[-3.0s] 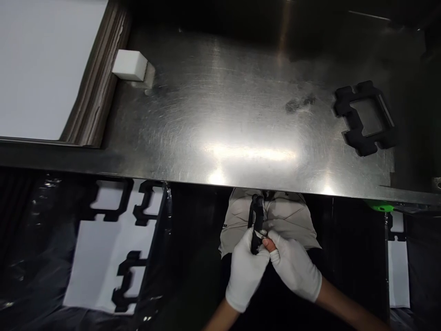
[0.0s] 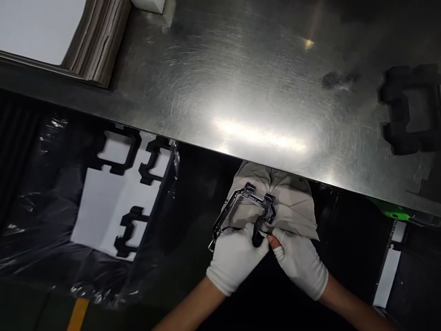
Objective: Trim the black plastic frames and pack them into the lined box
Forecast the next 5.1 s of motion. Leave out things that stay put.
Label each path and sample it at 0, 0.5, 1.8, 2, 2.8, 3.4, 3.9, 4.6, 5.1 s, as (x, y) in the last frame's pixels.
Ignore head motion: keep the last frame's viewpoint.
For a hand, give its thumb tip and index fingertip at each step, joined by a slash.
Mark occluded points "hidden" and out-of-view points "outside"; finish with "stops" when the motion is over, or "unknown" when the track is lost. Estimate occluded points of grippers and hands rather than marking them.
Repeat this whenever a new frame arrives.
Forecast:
black plastic frame: (245, 214) (245, 216) (243, 215) (244, 216) (256, 215) (256, 214) (256, 213) (257, 213) (245, 227)
trimming knife: (270, 238) (270, 239) (270, 239) (270, 239) (272, 240) (268, 235) (268, 233) (266, 230) (278, 233)
left hand: (264, 234)/(252, 231) (265, 234)/(251, 241) (262, 235)/(251, 239) (261, 233)/(250, 239) (269, 245)/(264, 240) (271, 242)/(264, 243) (272, 240)/(266, 241) (273, 237)/(266, 240) (245, 214)/(253, 243)
right hand: (269, 235)/(269, 245) (267, 236)/(269, 246) (267, 238)/(271, 249) (267, 237)/(269, 247) (268, 236)/(267, 247) (264, 234)/(267, 246) (265, 230)/(268, 247) (262, 229)/(265, 243) (274, 228)/(279, 247)

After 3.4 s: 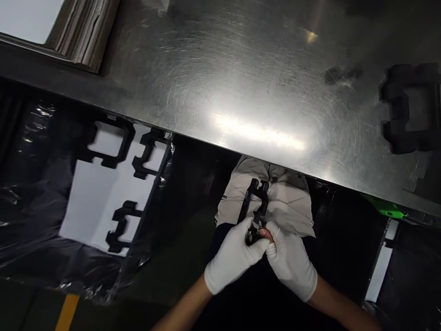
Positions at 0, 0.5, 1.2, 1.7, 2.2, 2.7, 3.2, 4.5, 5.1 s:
black plastic frame: (253, 211) (253, 210) (254, 209) (242, 223) (234, 214) hidden (320, 84) (241, 201) (41, 218)
trimming knife: (265, 232) (265, 229) (263, 227) (275, 229) (290, 218) (338, 159) (286, 156) (333, 130) (333, 130)
left hand: (267, 239)/(261, 239) (269, 236)/(263, 237) (269, 233)/(262, 237) (243, 209)/(250, 239) (207, 219)/(238, 239) (282, 93)/(274, 132) (307, 98)/(295, 136) (231, 191)/(221, 199) (65, 198)/(55, 197)
right hand: (261, 230)/(263, 243) (262, 227)/(265, 243) (259, 225)/(261, 239) (272, 225)/(276, 244) (286, 219)/(283, 227) (336, 163)/(322, 165) (285, 151)/(279, 144) (251, 212)/(251, 207) unknown

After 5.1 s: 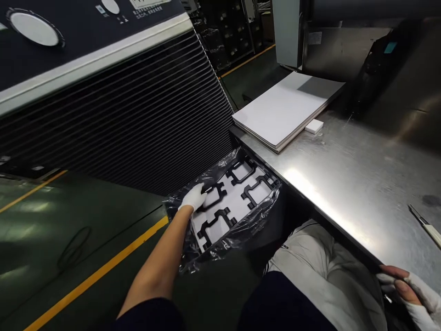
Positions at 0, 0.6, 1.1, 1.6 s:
left hand: (217, 191)/(213, 188) (210, 208)/(204, 209) (277, 140)/(271, 144) (283, 146)/(269, 138)

